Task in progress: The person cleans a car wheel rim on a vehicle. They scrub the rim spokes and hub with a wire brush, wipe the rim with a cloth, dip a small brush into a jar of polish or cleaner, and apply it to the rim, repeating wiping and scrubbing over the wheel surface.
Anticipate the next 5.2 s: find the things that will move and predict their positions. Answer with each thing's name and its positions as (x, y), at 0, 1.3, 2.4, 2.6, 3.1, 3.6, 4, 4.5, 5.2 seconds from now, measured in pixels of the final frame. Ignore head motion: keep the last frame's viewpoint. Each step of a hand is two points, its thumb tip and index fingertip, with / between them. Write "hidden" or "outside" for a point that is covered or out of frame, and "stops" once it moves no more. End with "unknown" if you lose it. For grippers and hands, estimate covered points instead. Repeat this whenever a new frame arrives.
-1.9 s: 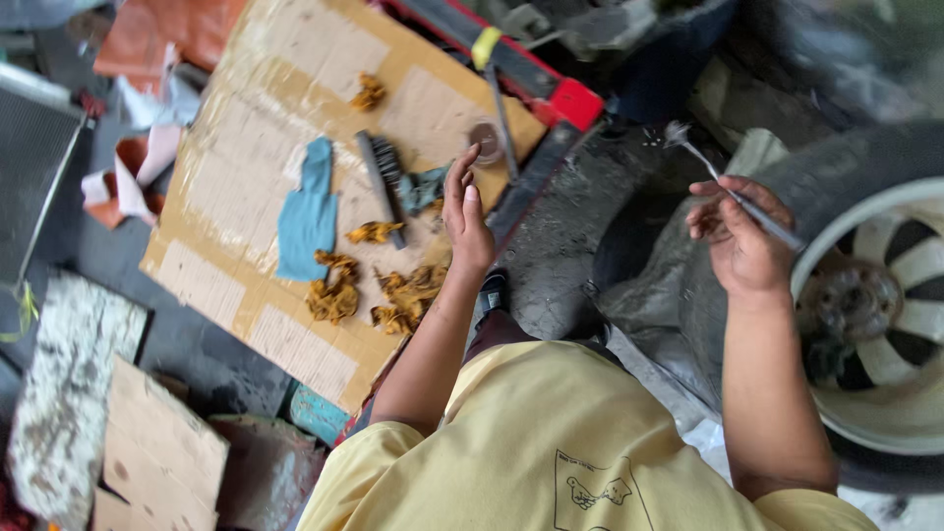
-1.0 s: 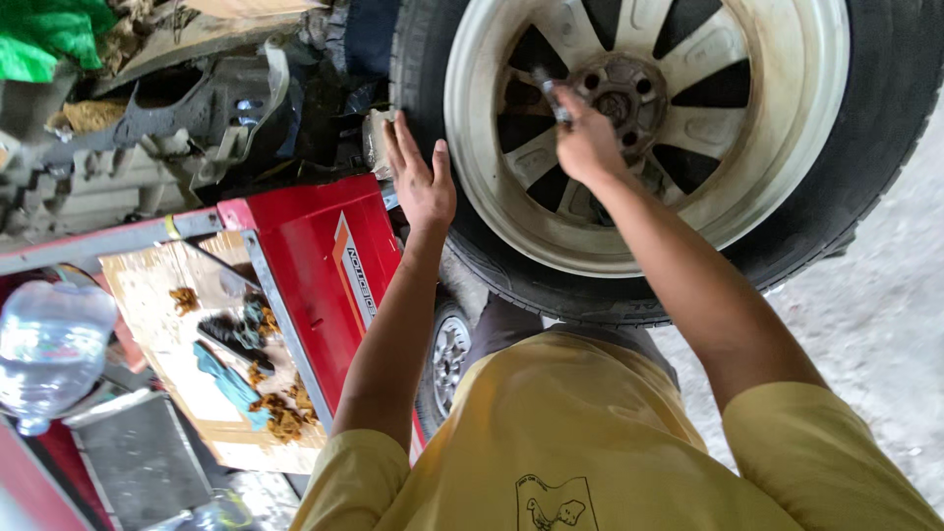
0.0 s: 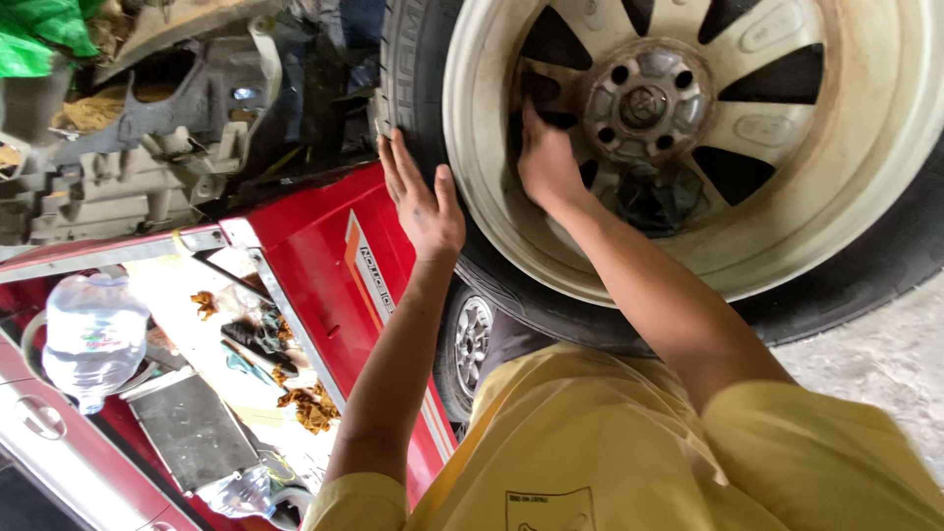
small grey toothbrush: (528, 100) (530, 114) (540, 109) (539, 111) (537, 116) (535, 121) (544, 107) (534, 124) (541, 102)
right hand: (534, 135)/(530, 96) (558, 152)/(532, 102) (551, 150)/(543, 117) (548, 170)/(530, 115) (549, 168)/(539, 130) (542, 153)/(532, 118) (544, 122)/(542, 84) (548, 146)/(537, 113) (555, 136)/(539, 108)

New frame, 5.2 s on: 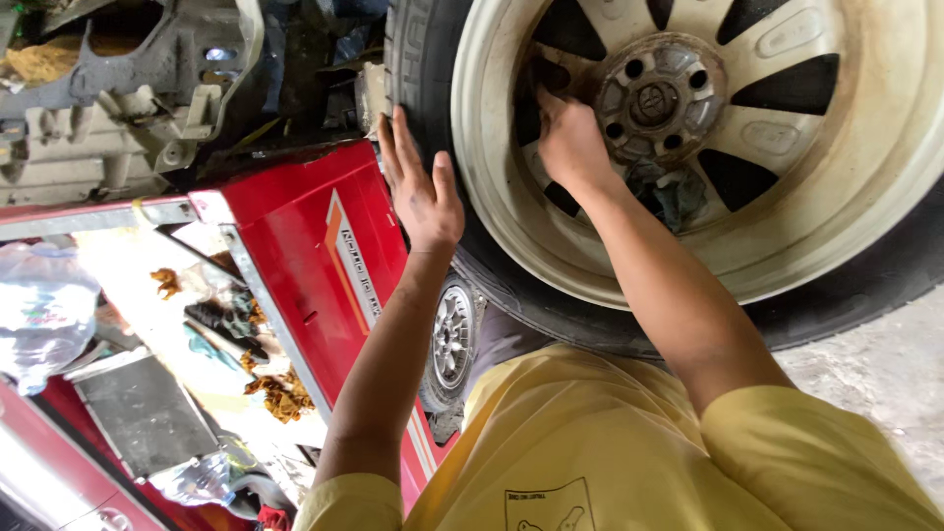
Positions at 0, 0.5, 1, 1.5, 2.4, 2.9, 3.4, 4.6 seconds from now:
small grey toothbrush: (540, 91) (544, 73) hidden hidden (445, 167) (219, 281) (232, 246) (205, 288)
left hand: (440, 151)/(392, 110) (440, 152)/(392, 110) (441, 152)/(393, 112) (443, 150)/(394, 109) (290, 261)/(291, 214) (284, 333)/(278, 306) (289, 331)/(284, 305) (323, 378)/(315, 361)
right hand: (552, 128)/(537, 97) (549, 112)/(536, 83) (550, 102)/(538, 84) (541, 105)/(529, 83) (506, 152)/(494, 128) (294, 227)/(273, 219) (280, 192)/(282, 193) (349, 242)/(341, 232)

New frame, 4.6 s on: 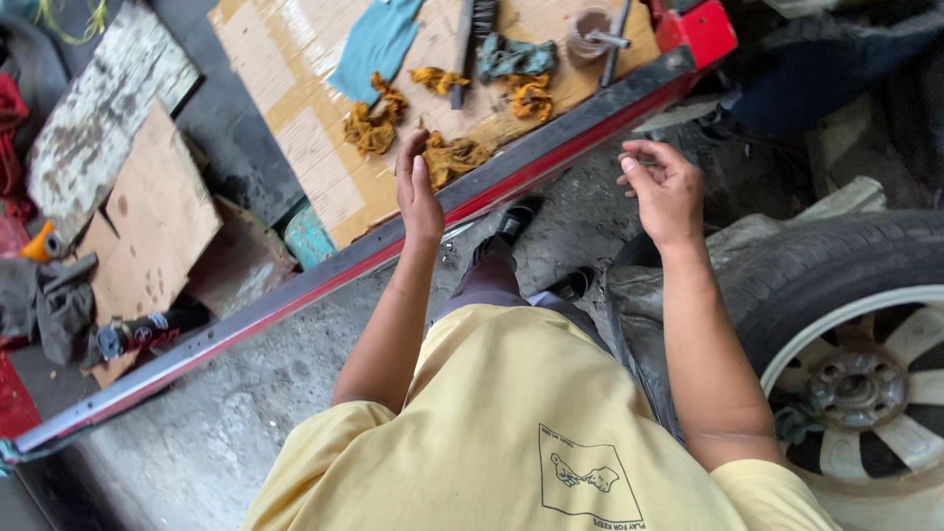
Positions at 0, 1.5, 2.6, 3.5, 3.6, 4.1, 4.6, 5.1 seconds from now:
light blue cloth: (375, 44) (546, 93) (858, 411) (843, 369) (841, 370) (833, 365) (816, 361) (815, 361)
left hand: (418, 159)/(422, 135) (397, 51)/(426, 26) (734, 240)/(752, 227) (783, 249)/(820, 209) (784, 250)/(819, 207) (786, 259)/(825, 214) stops
right hand: (625, 161)/(627, 145) (600, 143)/(616, 137) (840, 403)/(843, 406) (797, 276)/(814, 269) (798, 273)/(819, 265) (772, 265)/(824, 255) (736, 266)/(781, 259) (720, 276)/(757, 261)

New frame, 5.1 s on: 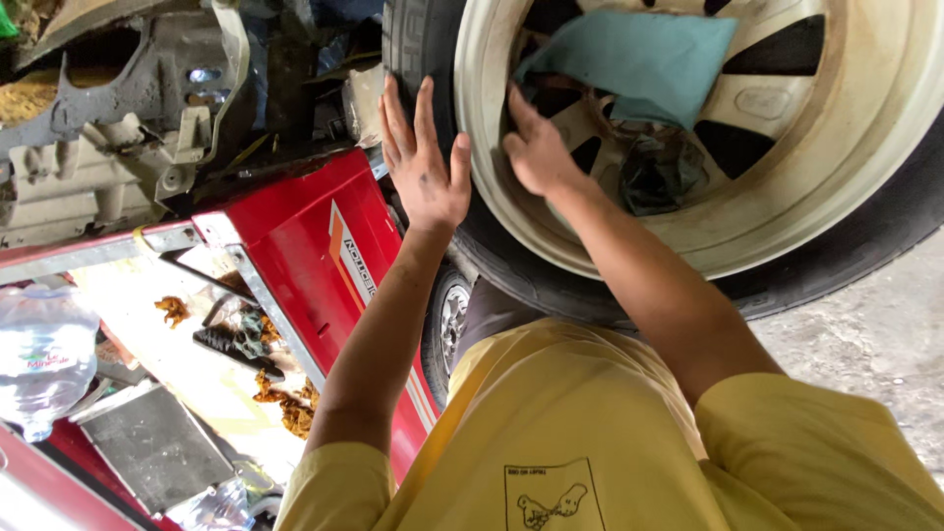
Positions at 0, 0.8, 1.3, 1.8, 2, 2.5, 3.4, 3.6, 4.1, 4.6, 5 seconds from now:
light blue cloth: (642, 62) (639, 60) (636, 64) (636, 64) (637, 63) (636, 61) (639, 58) (645, 64) (675, 67) (676, 57) (760, 27)
left hand: (466, 133)/(423, 83) (456, 137)/(419, 85) (453, 133)/(416, 84) (453, 133)/(417, 84) (454, 136)/(417, 86) (457, 136)/(418, 86) (462, 126)/(424, 74) (461, 127)/(430, 77) (466, 115)/(436, 65) (471, 107)/(442, 58) (470, 87)/(437, 37)
right hand: (515, 140)/(516, 82) (513, 97)/(519, 45) (500, 124)/(508, 70) (496, 120)/(505, 68) (496, 149)/(509, 95) (498, 138)/(509, 83) (513, 123)/(509, 71) (549, 101)/(536, 71) (718, 32)/outside (700, 58)/(710, 24) (765, 3)/outside

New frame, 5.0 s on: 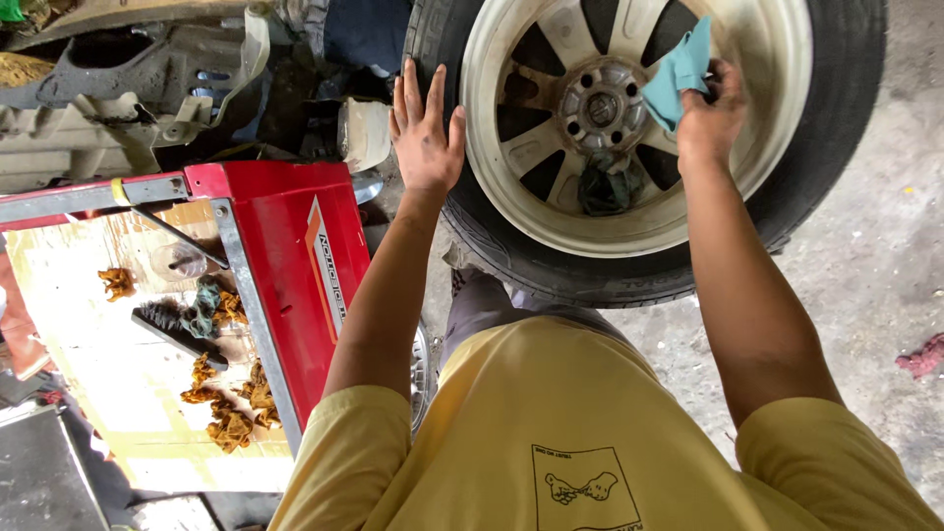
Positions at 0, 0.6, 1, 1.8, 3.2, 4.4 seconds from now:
light blue cloth: (680, 74) (526, 132) (322, 250) (229, 341) stops
dirty crumpled grey-green rag: (608, 183) (608, 183) (608, 183) (608, 183) (529, 179) (210, 326)
left hand: (462, 106)/(440, 62) (346, 225)/(337, 199) (297, 350)/(275, 337) (289, 295)/(276, 270) (346, 282)/(332, 254) (259, 414)/(240, 406)
right hand: (682, 81)/(700, 58) (558, 117)/(554, 88) (370, 220)/(359, 207) (512, 165)/(507, 159) (563, 165)/(566, 141) (228, 297)/(211, 280)

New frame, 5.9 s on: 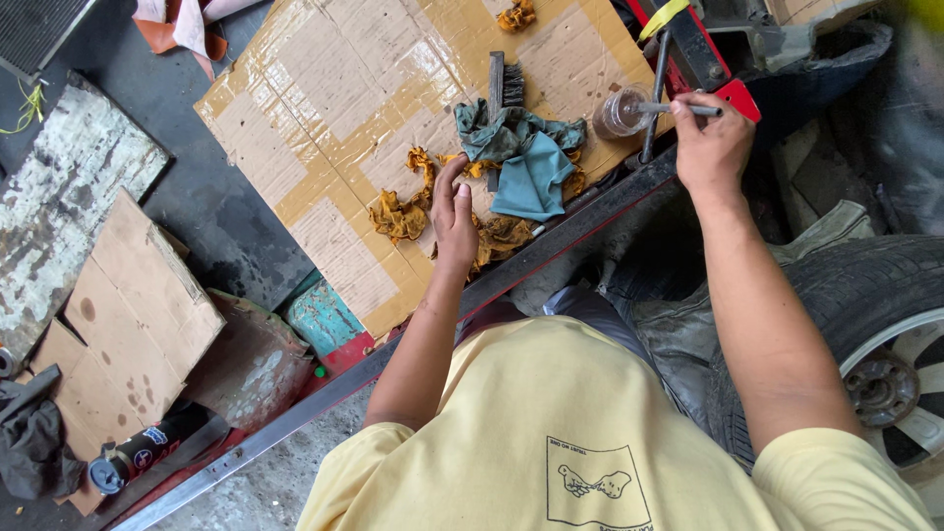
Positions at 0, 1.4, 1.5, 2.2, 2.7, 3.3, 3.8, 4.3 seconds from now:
small grey toothbrush: (671, 108) (713, 127) (715, 128) (690, 117) (710, 145) (852, 389) (871, 451) (799, 357)
left hand: (464, 187)/(462, 159) (465, 190)/(464, 162) (466, 190)/(466, 162) (466, 193)/(465, 166) (477, 190)/(480, 165) (650, 214)/(666, 194) (697, 266)/(711, 243) (771, 266)/(780, 240)
right hand: (672, 105)/(675, 102) (751, 127)/(742, 128) (755, 127)/(741, 131) (705, 113)/(705, 111) (729, 144)/(734, 140) (865, 441)/(854, 416) (860, 463)/(861, 456) (781, 370)/(800, 355)

